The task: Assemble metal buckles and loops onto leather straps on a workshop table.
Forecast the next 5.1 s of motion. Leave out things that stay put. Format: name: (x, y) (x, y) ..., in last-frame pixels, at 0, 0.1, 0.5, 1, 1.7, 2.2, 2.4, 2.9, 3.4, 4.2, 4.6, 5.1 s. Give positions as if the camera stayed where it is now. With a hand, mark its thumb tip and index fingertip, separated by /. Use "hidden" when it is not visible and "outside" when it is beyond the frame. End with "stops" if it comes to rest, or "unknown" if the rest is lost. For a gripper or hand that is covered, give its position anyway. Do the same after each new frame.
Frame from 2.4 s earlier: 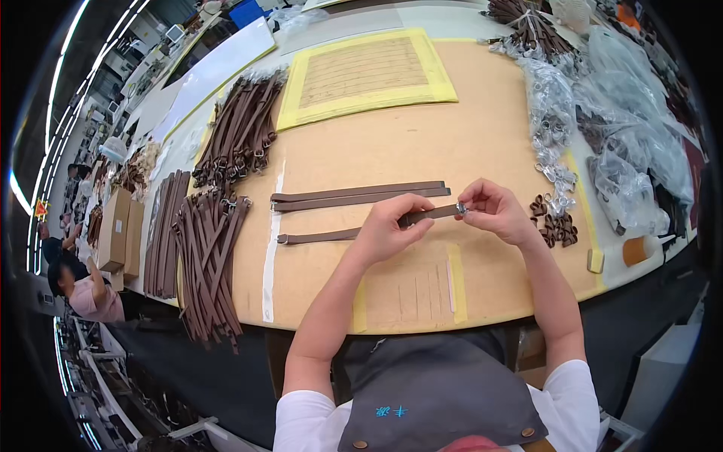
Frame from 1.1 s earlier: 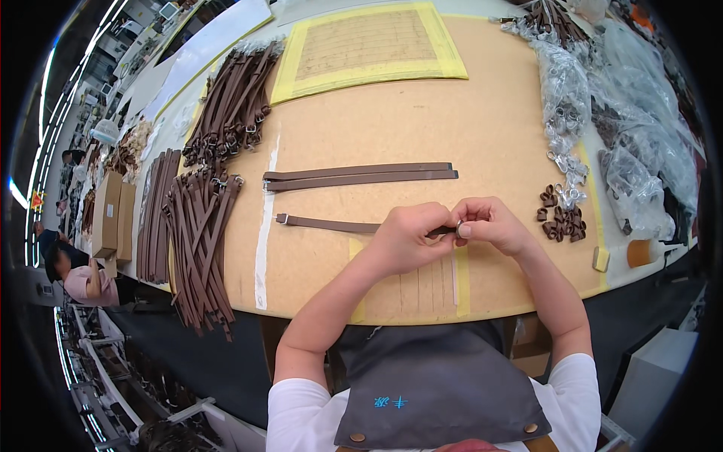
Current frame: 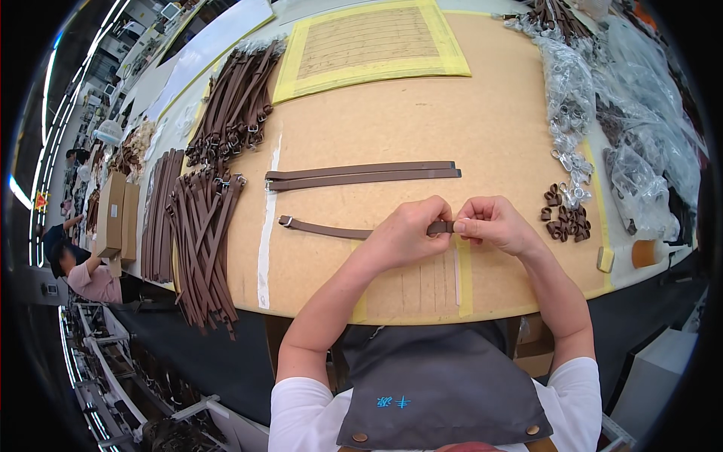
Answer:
brown leather strap with buckle: (367, 235) (367, 235) (366, 236) (369, 230) (371, 228) (371, 235) (371, 235) (370, 233) (361, 246) (409, 231) (384, 254) (384, 254)
brown leather strap with buckle: (364, 179) (364, 179) (364, 179) (364, 179) (364, 179) (364, 179) (364, 179) (364, 179) (364, 179) (364, 193) (363, 195) (357, 202)
silver snap hook: (455, 226) (455, 227) hidden hidden hidden hidden (468, 234) (467, 231) hidden hidden (480, 276) (480, 276)
left hand: (445, 232)/(443, 221) (445, 231)/(444, 220) (445, 234)/(445, 221) (447, 234)/(447, 223) (448, 241)/(450, 229) (443, 243)/(454, 221) (442, 242)/(452, 221) (450, 238)/(439, 243) (459, 238)/(450, 250) (424, 196)/(417, 189) (424, 196)/(417, 186) (426, 205)/(422, 189)
right hand: (456, 225)/(462, 229) (456, 226)/(461, 230) (454, 225)/(460, 230) (455, 224)/(460, 230) (459, 233)/(451, 240) (457, 239)/(448, 242) (452, 242)/(450, 249) (455, 243)/(463, 248) (462, 238)/(475, 248) (467, 218)/(473, 211) (571, 193)/(571, 189) (546, 194)/(550, 191)

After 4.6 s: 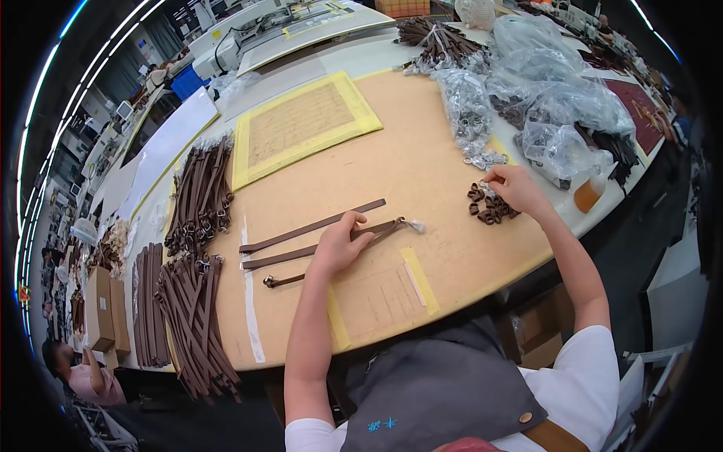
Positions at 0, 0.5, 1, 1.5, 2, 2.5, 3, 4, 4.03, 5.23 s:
brown leather strap with buckle: (321, 249) (316, 254) (319, 253) (320, 248) (318, 249) (329, 258) (329, 259) (328, 261) (328, 261) (325, 268)
silver snap hook: hidden hidden hidden hidden hidden hidden (466, 165) (388, 218) (387, 219) (395, 242)
small brown leather loop: hidden hidden (460, 188) (396, 198) (391, 206) (380, 223) hidden hidden hidden hidden
left hand: (369, 233)/(361, 228) (371, 238)/(364, 228) (373, 236)/(366, 226) (368, 228)/(361, 217) (368, 228)/(361, 217) (376, 237)/(369, 222) (380, 240)/(376, 228) (378, 232)/(373, 224) (378, 233)/(374, 224) (391, 251)/(384, 240)
right hand: (491, 184)/(491, 181) (472, 196)/(475, 192) (459, 201)/(457, 195) (400, 195)/(392, 186) (399, 205)/(393, 197) (384, 227)/(377, 209) (472, 167)/(473, 161) (398, 228)/(400, 206) (397, 229)/(397, 207) (394, 241)/(398, 245)

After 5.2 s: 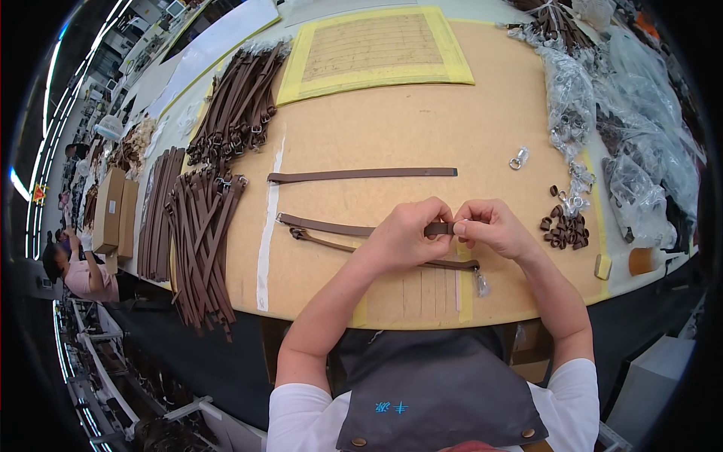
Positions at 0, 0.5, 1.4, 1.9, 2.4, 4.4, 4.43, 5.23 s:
brown leather strap with buckle: (363, 173) (363, 173) (363, 173) (363, 173) (363, 173) (374, 202) (374, 202) (377, 211)
silver snap hook: (455, 228) (456, 229) (467, 226) hidden hidden (479, 241) stops
small brown leather loop: hidden hidden hidden hidden hidden (488, 187) (488, 188) (457, 206)
left hand: (449, 237)/(445, 222) (448, 237)/(446, 223) (450, 241)/(450, 227) (446, 244)/(448, 231) (446, 257)/(449, 238) (428, 205)/(427, 189) (430, 206)/(430, 189) (444, 217)/(445, 195)
right hand: (456, 228)/(457, 232) (456, 229)/(458, 232) (454, 230)/(457, 236) (456, 233)/(460, 244) (453, 247)/(467, 258) (497, 183)/(485, 174) (496, 184)/(485, 174) (465, 208)/(456, 193)

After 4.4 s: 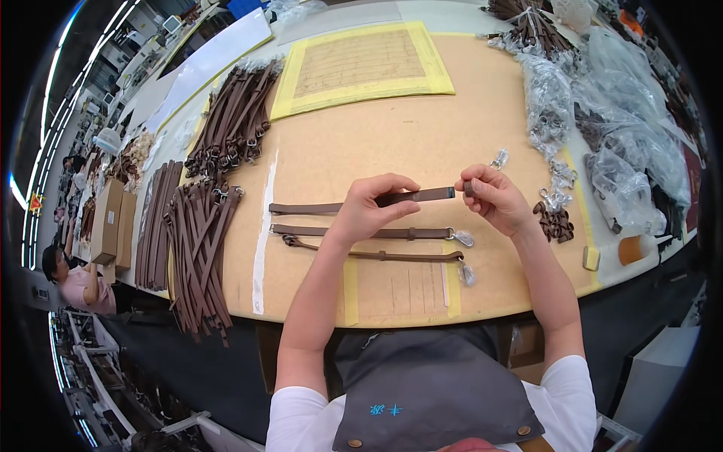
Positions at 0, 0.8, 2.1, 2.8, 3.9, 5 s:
brown leather strap with buckle: (361, 206) (364, 214) (360, 219) (356, 223) (357, 233) (359, 233)
silver snap hook: (499, 159) (499, 159) (455, 201) (444, 224) (439, 227) (450, 225)
small brown leather loop: (468, 188) (440, 207) hidden hidden hidden hidden
left hand: (414, 208)/(413, 192) (428, 218)/(428, 197) (425, 214)/(424, 202) (430, 232)/(435, 220) (433, 236)/(431, 223) (432, 240)/(430, 228)
right hand: (475, 183)/(464, 175) (447, 208)/(438, 195) (464, 199)/(457, 201) (454, 222)/(450, 214) (440, 227)/(447, 232) (437, 231)/(438, 235)

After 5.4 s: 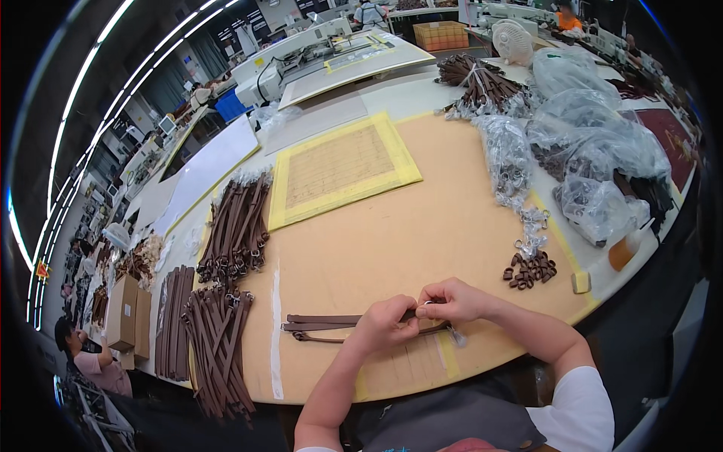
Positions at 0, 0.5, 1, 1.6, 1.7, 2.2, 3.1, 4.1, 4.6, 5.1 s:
brown leather strap with buckle: (341, 341) (341, 341) (341, 341) (341, 341) (341, 341) (341, 341) (341, 341) (361, 366) (203, 196) hidden
brown leather strap with buckle: (328, 327) (328, 327) (328, 327) (328, 327) (328, 327) (328, 327) (356, 322) (390, 339) (221, 184) hidden
brown leather strap with buckle: (357, 320) (355, 325) (358, 325) (357, 325) (360, 325) (360, 324) (361, 308) (387, 336) (206, 191) hidden
silver snap hook: (458, 336) (458, 336) (458, 336) (458, 336) (458, 336) (458, 336) (458, 336) (487, 336) (223, 139) hidden
left hand: (416, 317)/(414, 310) (419, 316)/(416, 310) (425, 323)/(420, 312) (430, 321)/(422, 324) (430, 320)/(421, 326) (424, 320)/(417, 327) (400, 330)/(398, 297) (336, 359)/(336, 352) (205, 234)/(202, 235) (242, 242)/(226, 237)
right hand: (420, 313)/(420, 314) (420, 313)/(427, 321) (422, 314)/(437, 322) (432, 321)/(438, 320) (432, 321)/(438, 321) (428, 317)/(431, 323) (435, 313)/(450, 298) (464, 328)/(461, 318) (264, 160)/(255, 130) (408, 288)/(402, 281)

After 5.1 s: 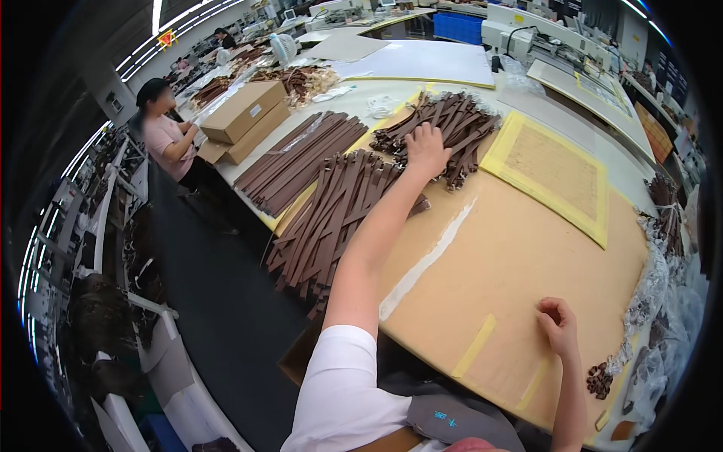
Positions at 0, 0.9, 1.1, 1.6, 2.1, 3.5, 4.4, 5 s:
bundle of brown buckled straps: (336, 217) (339, 225) (349, 228) (377, 257) (378, 255) (369, 285) (489, 296) (539, 273)
left hand: (445, 152)/(432, 134) (332, 223)/(305, 200) (341, 231)/(319, 208) (364, 262)/(345, 250) (370, 259)/(377, 235) (348, 303)/(358, 300) (519, 326)/(527, 323) (572, 291)/(571, 292)
right hand: (542, 314)/(543, 305) (448, 295)/(443, 288) (416, 279)/(413, 275) (414, 268)/(421, 264) (375, 270)/(405, 235) (390, 315)/(361, 319) (531, 320)/(519, 308) (572, 288)/(568, 276)

